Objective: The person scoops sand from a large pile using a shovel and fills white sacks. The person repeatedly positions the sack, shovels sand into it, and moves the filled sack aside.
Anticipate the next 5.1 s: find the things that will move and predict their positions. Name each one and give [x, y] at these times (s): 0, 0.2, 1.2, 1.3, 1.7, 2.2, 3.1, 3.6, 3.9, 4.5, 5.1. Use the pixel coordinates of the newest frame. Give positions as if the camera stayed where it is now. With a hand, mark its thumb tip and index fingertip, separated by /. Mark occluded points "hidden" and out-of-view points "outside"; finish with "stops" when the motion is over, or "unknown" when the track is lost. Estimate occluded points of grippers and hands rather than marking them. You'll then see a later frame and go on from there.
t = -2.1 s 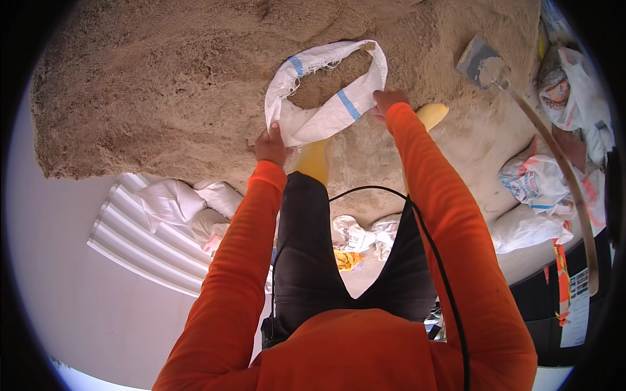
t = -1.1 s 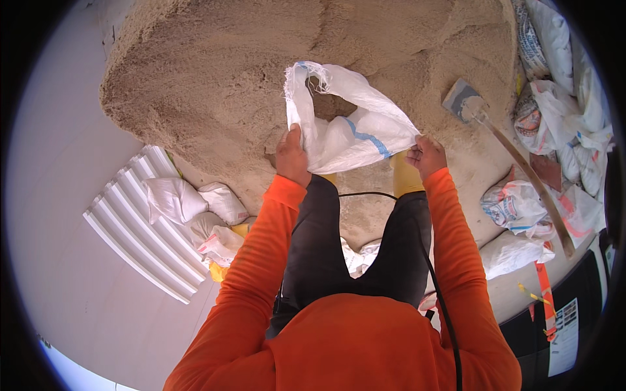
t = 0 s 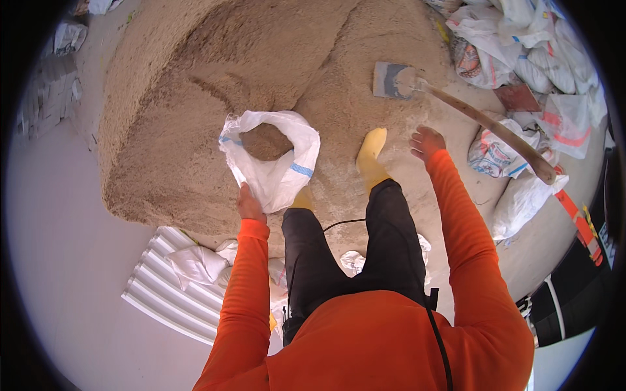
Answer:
hoe-style shovel with wooden handle: [465, 109] [465, 109] [460, 140] [443, 131] [348, 88] [344, 137] [243, 221] [323, 216] [403, 196] [340, 148] [327, 186]
left hand: [243, 183]/[253, 179] [244, 181]/[253, 178] [464, 184]/[455, 183] [440, 175]/[432, 173] [343, 169]/[333, 171] [332, 301]/[309, 273] [195, 325]/[190, 312] [221, 320]/[215, 306] [330, 284]/[328, 275] [334, 220]/[331, 219] [296, 351]/[293, 336]
right hand: [422, 124]/[417, 126] [500, 143]/[479, 144] [454, 141]/[451, 142] [436, 134]/[434, 134] [334, 94]/[329, 96] [378, 101]/[369, 101] [230, 219]/[234, 215] [351, 211]/[349, 207] [413, 191]/[411, 192] [322, 165]/[319, 164] [352, 159]/[346, 155]

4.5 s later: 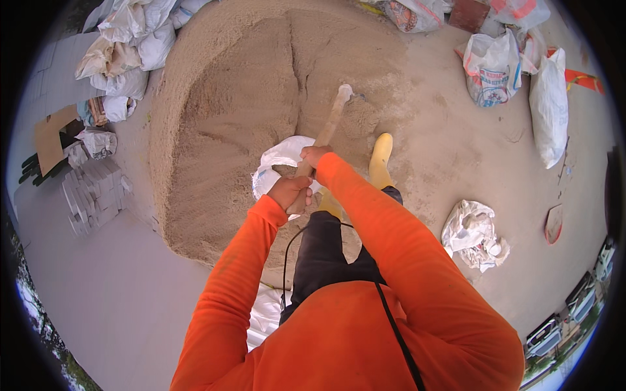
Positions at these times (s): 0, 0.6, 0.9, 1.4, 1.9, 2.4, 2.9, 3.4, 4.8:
hoe-style shovel with wooden handle: [323, 139] [310, 168] [289, 231] [289, 242] [314, 208] [379, 110] [284, 133] [336, 163] [267, 246]
left hand: [311, 179]/[314, 182] [272, 277]/[275, 268] [233, 380]/[231, 366] [278, 342]/[276, 335] [280, 317]/[276, 309] [332, 183]/[321, 174] [292, 211]/[276, 211] [275, 270]/[257, 262] [269, 372]/[262, 358]
right hand: [303, 153]/[304, 154] [306, 131]/[311, 135] [274, 159]/[282, 158] [261, 228]/[265, 224] [293, 188]/[296, 185] [362, 104]/[366, 108] [272, 144]/[275, 148] [345, 114]/[344, 117] [239, 219]/[244, 218]

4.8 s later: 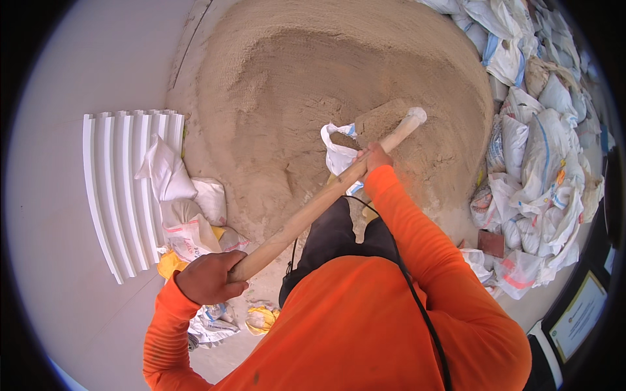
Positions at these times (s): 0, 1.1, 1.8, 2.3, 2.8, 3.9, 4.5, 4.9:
white woven sack with blue stripes: [342, 154] [342, 154] [353, 160] [351, 160] [359, 159] [368, 152] [363, 156] [372, 166]
hoe-style shovel with wooden handle: [347, 179] [439, 208] [449, 228] stops
left hand: [247, 290]/[248, 261] [377, 187]/[374, 191] [324, 149]/[319, 145] [321, 142]/[318, 146] [334, 145]/[327, 149] [363, 130]/[364, 137] [341, 131]/[343, 136] [359, 134]/[351, 139]
right hand: [371, 144]/[370, 148] [440, 194]/[437, 196] [466, 230]/[459, 229] [378, 174]/[379, 187] [390, 181]/[388, 186] [393, 166]/[390, 178] [400, 169]/[398, 173] [412, 195]/[411, 199]

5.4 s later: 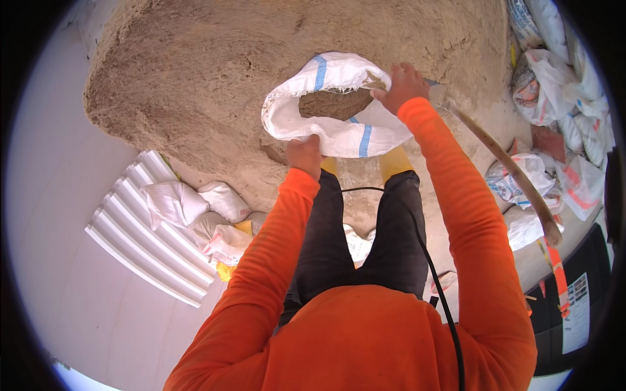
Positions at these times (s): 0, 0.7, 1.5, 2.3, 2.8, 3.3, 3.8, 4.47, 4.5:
white woven sack with blue stripes: [335, 106] [326, 101] [332, 87] stops
hoe-style shovel with wooden handle: [497, 152] [497, 152] [490, 121] [442, 148] [369, 195] [320, 165] [432, 162] [402, 109] [402, 111]
left hand: [317, 141]/[316, 137] [311, 137]/[282, 134] [516, 190]/[503, 186] outside/[443, 377] outside [224, 300]/[225, 285] [346, 297]/[340, 284] [435, 210]/[407, 209] [438, 211]/[411, 211]
right hand: [380, 87]/[395, 67] [496, 165]/[479, 161] [513, 130]/[503, 129] [507, 120]/[499, 118] [456, 212]/[451, 187] [328, 169]/[335, 164] [478, 167]/[472, 166] [410, 123]/[399, 121] [412, 123]/[401, 120]

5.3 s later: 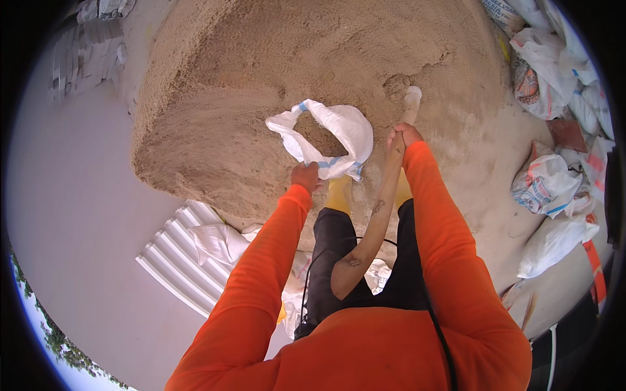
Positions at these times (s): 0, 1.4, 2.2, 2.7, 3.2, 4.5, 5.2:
white woven sack with blue stripes: [325, 139] [330, 142] [330, 142] [330, 142] [330, 142] [316, 169] [308, 152]
hoe-style shovel with wooden handle: [394, 161] [301, 235] [432, 146] [472, 159] [468, 152] stops
left hand: [315, 164]/[318, 165] [262, 334]/[258, 327] [265, 252]/[268, 245] [288, 196]/[291, 201] [289, 163]/[287, 161] [263, 195]/[266, 204] [256, 161]/[264, 166]
right hand: [397, 124]/[396, 125] [293, 215]/[303, 211] [415, 134]/[413, 137] [504, 178]/[483, 167] [365, 156]/[369, 162] [375, 154]/[384, 158] [351, 136]/[364, 141]

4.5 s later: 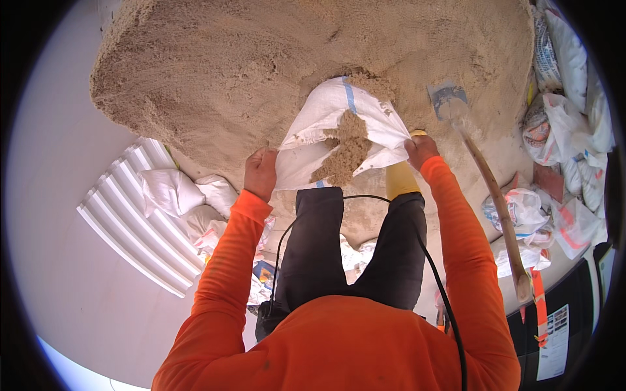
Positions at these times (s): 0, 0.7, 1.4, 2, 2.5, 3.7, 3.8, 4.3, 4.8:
white woven sack with blue stripes: [342, 135] [340, 112] [361, 143] [403, 239] [334, 300] [216, 264] [220, 256] stops
left hand: [272, 150]/[273, 163] [279, 104]/[287, 113] [305, 153]/[308, 157] [357, 328]/[354, 329] [248, 345]/[257, 340] [220, 279]/[223, 277] [236, 260]/[239, 259] [234, 263]/[239, 263] [259, 275]/[268, 278]
right hand: [408, 140]/[412, 146] [390, 111]/[396, 121] [413, 174]/[407, 179] [471, 261]/[465, 261] [408, 314]/[408, 302] [271, 299]/[280, 298] [329, 303]/[338, 303] [404, 306]/[406, 306] [424, 302]/[425, 302]

